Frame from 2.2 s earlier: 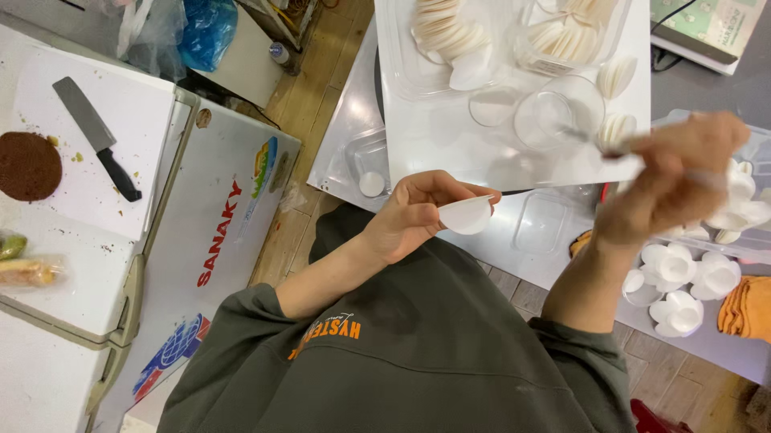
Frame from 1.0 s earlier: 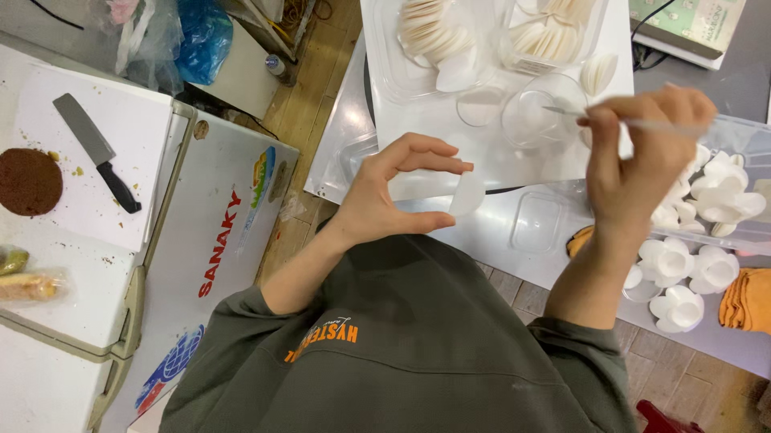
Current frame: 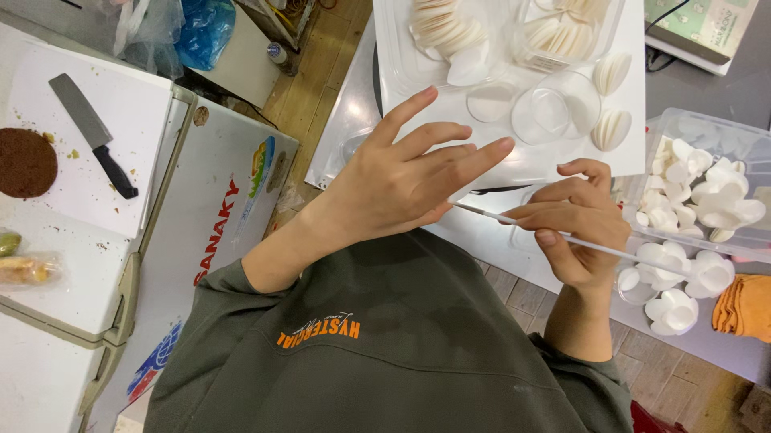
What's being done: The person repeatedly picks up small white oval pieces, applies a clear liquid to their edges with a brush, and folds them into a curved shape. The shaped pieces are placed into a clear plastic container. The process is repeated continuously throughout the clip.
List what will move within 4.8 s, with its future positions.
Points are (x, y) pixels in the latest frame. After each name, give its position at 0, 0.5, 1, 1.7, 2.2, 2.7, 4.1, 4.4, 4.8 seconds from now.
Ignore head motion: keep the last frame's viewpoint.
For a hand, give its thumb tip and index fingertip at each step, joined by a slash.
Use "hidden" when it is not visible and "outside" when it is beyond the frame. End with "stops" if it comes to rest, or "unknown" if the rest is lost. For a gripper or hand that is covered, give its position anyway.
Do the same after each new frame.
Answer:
thin white brush: (572, 239) (577, 235) (586, 199) (545, 220) (558, 228) (553, 229) (572, 203) stops
folded white wafer petal: (459, 194) (466, 196) (460, 209) (505, 210) (512, 218) (508, 216) (507, 169) stops
left hand: (446, 175)/(500, 147) (450, 191)/(501, 159) (450, 234)/(444, 169) (474, 153)/(480, 119) (474, 94)/(482, 88) (479, 101)/(474, 102) (493, 162)/(481, 162) stops
right hand: (534, 223)/(525, 217) (567, 224)/(543, 213) (595, 217)/(562, 201) (513, 219)/(513, 216) (523, 226)/(526, 221) (519, 224)/(524, 219) (516, 178)/(544, 168) stops

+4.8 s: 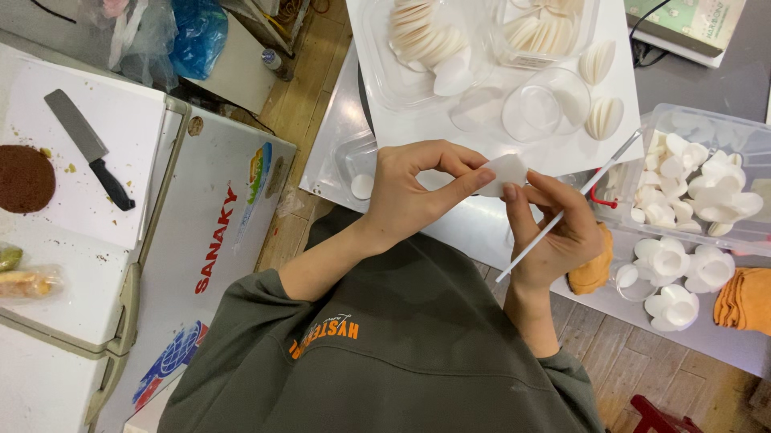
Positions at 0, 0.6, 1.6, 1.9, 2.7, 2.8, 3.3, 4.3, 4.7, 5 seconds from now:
thin white brush: (567, 208) (567, 209) (533, 198) (552, 200) (548, 207) (547, 207) (543, 210) (546, 210) (547, 210) (546, 201)
folded white wafer petal: (501, 176) (486, 190) (471, 203) (452, 174) (468, 123) stops
left hand: (486, 175)/(476, 174) (485, 186)/(484, 150) (459, 214)/(462, 195) (444, 177)/(436, 163) (436, 82)/(443, 76) (436, 84)/(447, 71) (436, 84)/(450, 66) (441, 78)/(436, 67) (439, 67)/(431, 70) (470, 180)/(468, 172)
right hand: (510, 185)/(537, 175) (495, 193)/(517, 189) (486, 188)/(492, 186) (494, 192)/(513, 175) (500, 195)/(502, 187) (500, 195)/(502, 187) (500, 194)/(502, 188) (501, 195)/(503, 190) (502, 194)/(506, 188) (492, 204)/(521, 174)

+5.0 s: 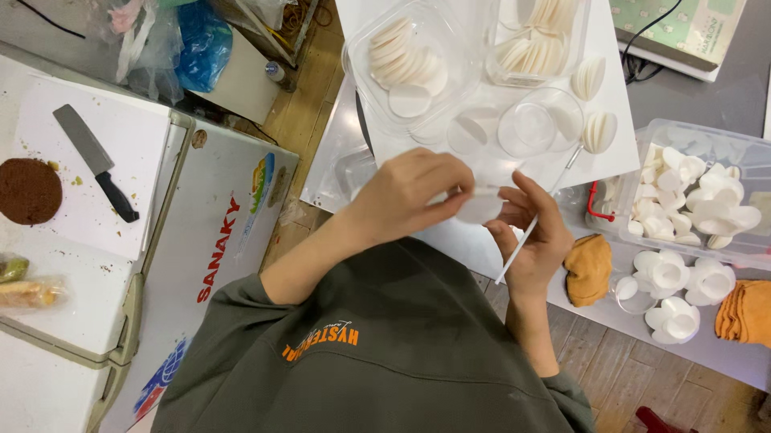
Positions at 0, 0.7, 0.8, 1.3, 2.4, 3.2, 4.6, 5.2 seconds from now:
thin white brush: (540, 212) (559, 224) (560, 220) (584, 225) (555, 216) (536, 221) (545, 225) (649, 128)
folded white wafer petal: (467, 133) (487, 164) (488, 184) (477, 182) (490, 219) (501, 233) (447, 214) (415, 213)
round white wafer piece: (479, 206) (492, 212) (493, 214) (520, 217) (490, 219) (501, 233) hidden hidden
left hand: (465, 191)/(462, 183) (482, 159)/(473, 149) (483, 178)/(480, 168) (473, 175)/(481, 158) (486, 210)/(518, 191) (476, 214)/(501, 194) (423, 223)/(445, 194) (383, 214)/(412, 202)
right hand: (487, 214)/(516, 185) (511, 216)/(526, 209) (513, 213)/(528, 206) (534, 209)/(551, 202) (523, 224)/(533, 210) (543, 231)/(522, 229) (530, 263)/(520, 202) (608, 113)/(594, 126)

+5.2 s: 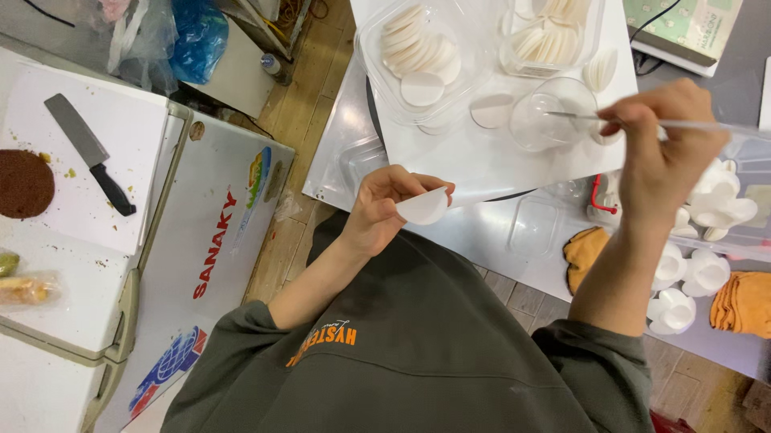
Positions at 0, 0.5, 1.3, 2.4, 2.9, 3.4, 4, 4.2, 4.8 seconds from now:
thin white brush: (663, 123) (586, 256) (505, 157) (463, 213) (460, 214) (486, 208) (524, 246) (524, 246) (519, 231)
folded white wafer petal: (423, 207) (455, 231) (408, 206) (396, 183) (398, 182) (401, 182) (449, 213) (450, 213) (453, 206)
round white wafer piece: hidden hidden hidden (437, 191) (431, 198) (446, 196) (453, 224) (454, 221) hidden
left hand: (392, 206)/(421, 196) (417, 223)/(451, 215) (384, 205)/(404, 196) (368, 184)/(391, 174) (367, 183)/(392, 173) (373, 182)/(395, 173) (429, 224)/(439, 200) stops
right hand: (622, 107)/(606, 121) (565, 276)/(523, 243) (480, 165)/(481, 146) (450, 213)/(440, 199) (454, 210)/(438, 201) (467, 199)/(459, 198) (467, 224)/(467, 229) (471, 221)/(470, 226) (469, 210)/(465, 214)

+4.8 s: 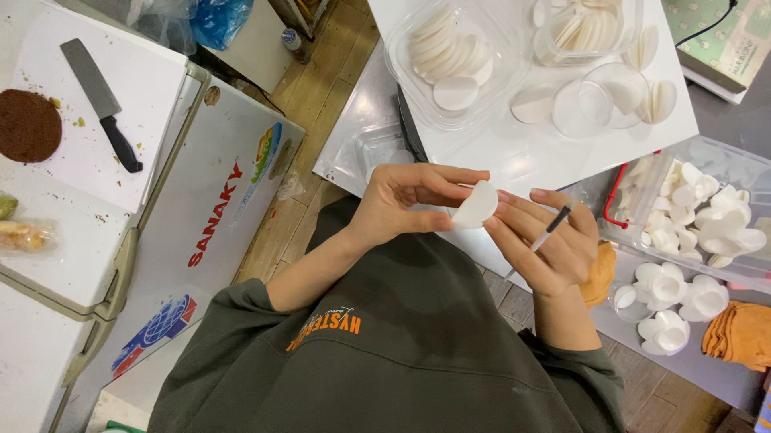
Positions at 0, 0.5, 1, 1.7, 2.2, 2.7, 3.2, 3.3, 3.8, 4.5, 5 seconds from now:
thin white brush: (542, 238) (525, 214) (516, 199) (535, 199) (562, 203) (640, 141) (605, 258) (601, 260) (569, 290) (596, 253) (598, 255)
folded white wafer petal: (476, 206) (465, 192) (464, 177) (482, 187) (468, 182) (460, 169) (480, 193) (484, 201) (480, 193) (545, 259) (549, 255)
round white wafer piece: hidden hidden hidden hidden hidden (514, 115) (514, 115) (514, 115) (514, 115) (514, 115) (514, 143)
white square board: (530, 66) (530, 66) (530, 66) (530, 66) (534, 67) (529, 86) stops
left hand: (450, 220)/(462, 195) (451, 196)/(458, 181) (465, 184)/(463, 175) (474, 194)/(476, 179) (461, 178)/(467, 158) (451, 164)/(461, 145) (467, 180)/(485, 165) (470, 186)/(488, 172) (467, 182)/(485, 166) (496, 135)/(500, 128) (495, 102)/(496, 101)
right hand: (492, 211)/(488, 216) (479, 195)/(480, 200) (465, 187)/(477, 173) (495, 189)/(499, 181) (549, 185)/(546, 152) (592, 130)/(595, 136) (598, 245)/(592, 233) (589, 248)/(584, 236) (551, 281)/(545, 267) (559, 257)/(561, 250) (568, 259)/(566, 248)

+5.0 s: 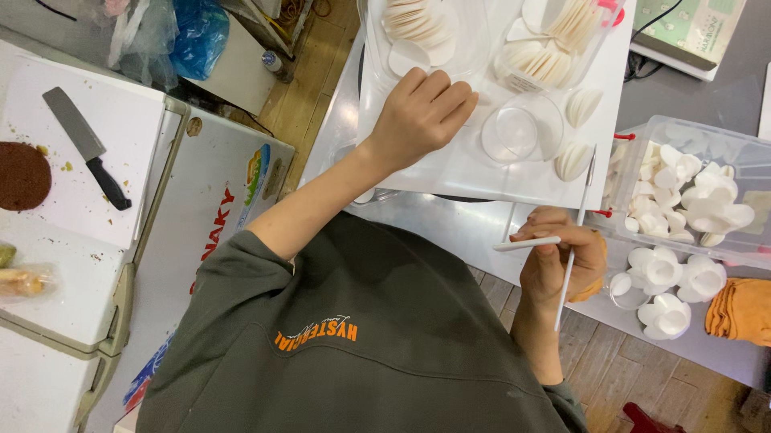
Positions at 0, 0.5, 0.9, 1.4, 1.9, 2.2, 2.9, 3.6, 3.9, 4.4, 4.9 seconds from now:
thin white brush: (575, 238) (567, 225) (562, 215) (561, 213) (559, 210) (545, 211) (441, 181) (433, 145) (443, 109) (450, 93) (417, 135)
folded white wafer petal: (528, 243) (495, 211) (483, 193) (486, 191) (486, 186) (463, 202) (382, 176) (371, 148) (377, 118) (381, 99) (354, 151)
round white wafer piece: (478, 136) (478, 168) (482, 192) (485, 191) hidden hidden hidden hidden hidden hidden hidden
left hand: (460, 99)/(460, 98) (464, 163)/(446, 169) (461, 194)/(448, 203) (465, 196)/(454, 202) (475, 205)/(463, 200) (453, 202)/(452, 182) (375, 179)/(370, 166) (361, 157)/(347, 117) (351, 100)/(349, 64) (383, 123)/(366, 66) (319, 142)/(333, 128)
right hand: (545, 245)/(545, 235) (514, 210)/(526, 210) (503, 191)/(513, 196) (503, 188)/(517, 192) (495, 189)/(509, 195) (477, 198)/(492, 198) (374, 202)/(394, 176) (391, 154)/(396, 145) (399, 121)/(407, 119) (402, 102)/(406, 96) (368, 148)/(371, 141)

